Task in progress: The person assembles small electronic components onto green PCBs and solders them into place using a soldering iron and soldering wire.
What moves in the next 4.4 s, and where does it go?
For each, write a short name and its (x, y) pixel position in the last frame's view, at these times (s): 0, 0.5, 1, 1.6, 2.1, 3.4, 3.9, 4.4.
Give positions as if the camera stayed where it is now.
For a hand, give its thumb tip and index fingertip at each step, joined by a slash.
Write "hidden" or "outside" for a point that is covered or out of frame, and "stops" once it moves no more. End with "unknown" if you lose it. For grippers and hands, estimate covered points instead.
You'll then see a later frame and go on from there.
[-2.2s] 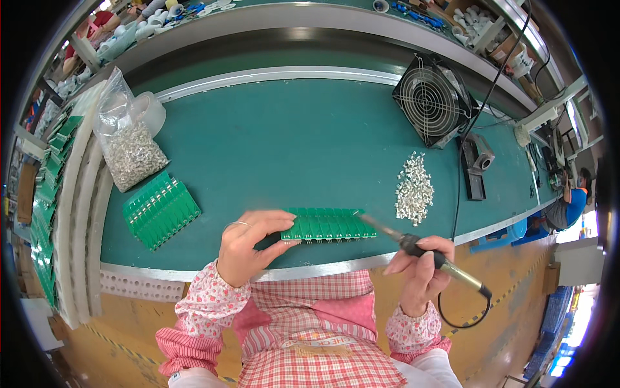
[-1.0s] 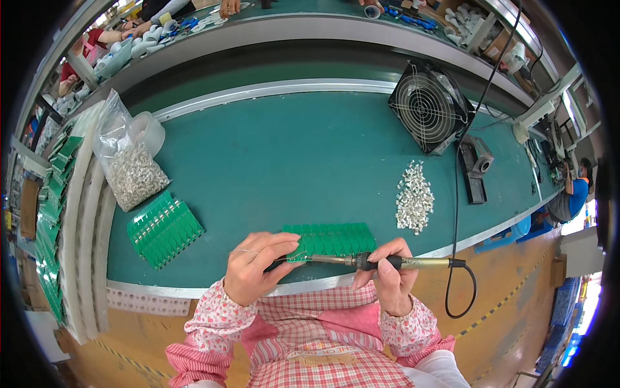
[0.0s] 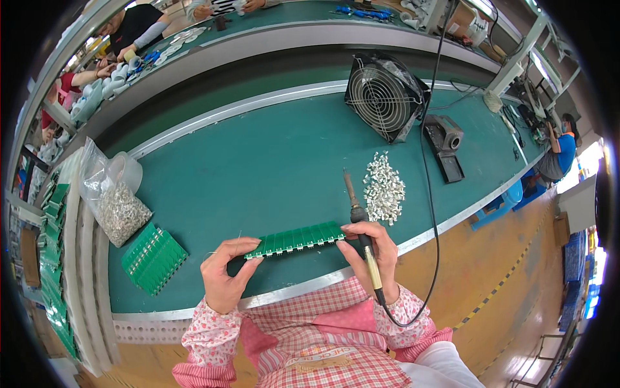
green PCB panel: (295, 240) (296, 239) (300, 240) (292, 238) (288, 221) (288, 235) stops
soldering iron: (364, 236) (365, 234) (365, 239) (484, 188) (465, 153) stops
piece of solder wire: (212, 253) (213, 249) (215, 247) (244, 230) (236, 221) (178, 288) hidden hidden
left hand: (254, 258)/(252, 247) (260, 254)/(256, 243) (259, 252)/(259, 243) (255, 250)/(256, 243) (249, 242)/(249, 237) (199, 275)/(197, 278) (157, 268)/(136, 240) (149, 266)/(133, 246)
right hand: (339, 244)/(351, 227) (341, 240)/(352, 227) (343, 236)/(353, 224) (487, 180)/(483, 178) (468, 148)/(462, 146) (329, 253)/(325, 236) (342, 247)/(339, 241) (324, 256)/(323, 250)

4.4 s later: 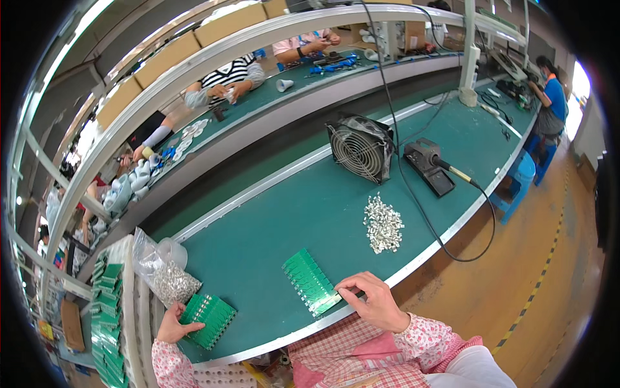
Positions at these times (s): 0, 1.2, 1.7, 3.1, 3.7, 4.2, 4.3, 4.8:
soldering iron: (449, 169) (467, 180) (347, 266) (339, 248) (340, 250) stops
piece of solder wire: hidden hidden (288, 290) (257, 287) stops
stack of green PCB panels: (207, 319) (243, 243) stops
left hand: (203, 327)/(187, 312) (246, 267)/(246, 270) (331, 307)/(318, 276) (284, 287)/(278, 299) stops
right hand: (343, 292)/(341, 287) (464, 174)/(461, 175) (341, 281)/(328, 267) (330, 247)/(334, 244) (331, 251)/(334, 247) stops

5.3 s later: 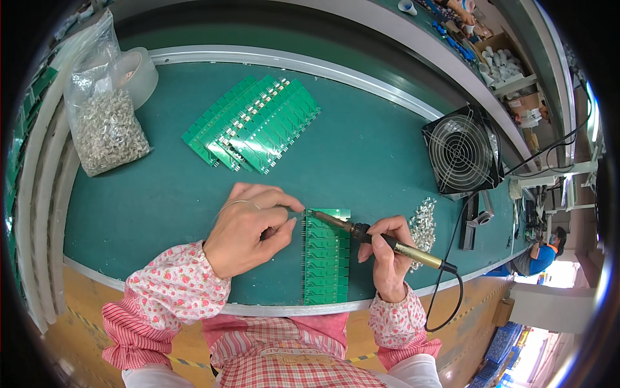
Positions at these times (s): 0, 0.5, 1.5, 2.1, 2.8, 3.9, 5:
soldering iron: (381, 239) (383, 241) (382, 254) (381, 256) (380, 256) (381, 254) (382, 266)
piece of solder wire: (247, 202) (252, 202) (248, 211) (251, 209) (249, 209) (255, 209) (251, 223)
left hand: (287, 226)/(264, 238) (292, 224)/(269, 237) (287, 235)/(268, 248) (290, 235)/(271, 246) (291, 231)/(272, 244) (294, 229)/(278, 241) (292, 243)/(276, 256)
right hand: (373, 236)/(372, 230) (376, 237)/(375, 231) (382, 248)/(374, 244) (375, 251)/(372, 246) (376, 253)/(372, 247) (375, 251)/(373, 245) (380, 261)/(375, 255)

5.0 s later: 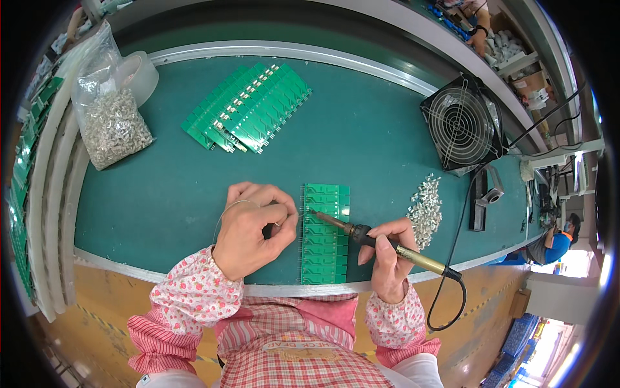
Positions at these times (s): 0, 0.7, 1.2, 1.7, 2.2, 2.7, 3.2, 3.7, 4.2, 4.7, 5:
soldering iron: (382, 242) (379, 240) (380, 240) (383, 238) (378, 237) (379, 238) (384, 251) (380, 249) (378, 251) (367, 255) (379, 270)
piece of solder wire: (247, 202) (251, 200) (250, 200) (250, 200) (252, 200) (253, 198) (247, 205) (251, 207) (251, 207) (246, 208) (264, 209)
left hand: (289, 221)/(273, 234) (293, 218)/(275, 231) (291, 217)/(278, 229) (292, 217)/(277, 229) (293, 216)/(281, 227) (295, 215)/(284, 224) (289, 225)/(278, 233) (292, 227)/(281, 237) (292, 228)/(281, 234) (286, 227)/(277, 231) (274, 216)/(264, 221)
right hand: (379, 237)/(375, 232) (375, 236)/(372, 231) (375, 237)/(371, 232) (377, 233)/(373, 228) (374, 233)/(370, 229) (372, 234)/(370, 229) (383, 246)/(378, 239) (375, 243)/(371, 239) (372, 246)/(369, 242) (358, 244)/(358, 241) (361, 262)/(364, 256)

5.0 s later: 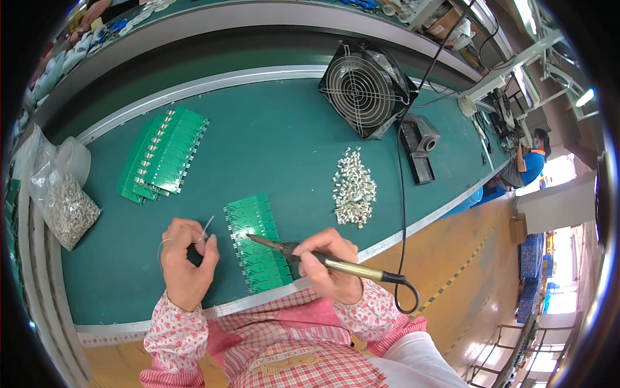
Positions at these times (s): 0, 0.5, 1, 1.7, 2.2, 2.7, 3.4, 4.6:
soldering iron: (318, 258) (408, 222) (383, 203) (375, 217) (349, 239) (352, 237) (348, 235) hidden
piece of solder wire: (199, 239) (201, 241) (200, 253) (202, 254) stops
small narrow green PCB: hidden hidden (354, 202) (340, 209) (305, 232) (305, 228) (304, 229) hidden
left hand: (210, 241)/(201, 249) (212, 232)/(205, 251) (210, 243)/(205, 259) (210, 244)/(206, 260) (219, 244)/(213, 260) stops
right hand: (296, 257)/(297, 250) (393, 218)/(400, 209) (365, 205)/(372, 194) (356, 220)/(364, 210) (326, 243)/(333, 236) (328, 243)/(336, 230) (328, 240)/(333, 229) unknown

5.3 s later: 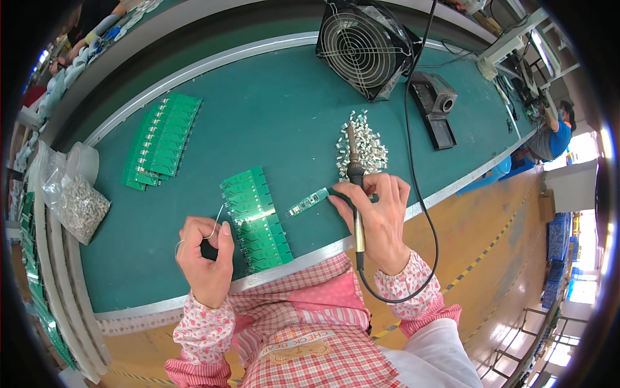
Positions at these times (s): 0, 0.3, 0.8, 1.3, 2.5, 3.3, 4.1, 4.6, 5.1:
soldering iron: (356, 192) (429, 168) (460, 142) (476, 151) (397, 251) (382, 252) (381, 252) (380, 253) (386, 252)
piece of solder wire: (207, 237) (217, 239) (222, 234) (253, 206) (251, 249) (261, 239) (247, 230) (251, 228) (241, 206)
left hand: (225, 228)/(214, 241) (234, 233)/(223, 243) (240, 229)/(233, 233) (292, 218)/(292, 199) (292, 244)/(285, 258) (299, 236)/(297, 238) (289, 234)/(286, 223) (290, 233)/(288, 229) (282, 214)/(281, 210)
right hand: (339, 200)/(341, 189) (412, 167)/(416, 157) (453, 130)/(455, 120) (473, 139)/(474, 139) (386, 244)/(393, 237) (360, 249)/(372, 240) (360, 248)/(373, 240) (358, 249)/(371, 241) (365, 247)/(378, 240)

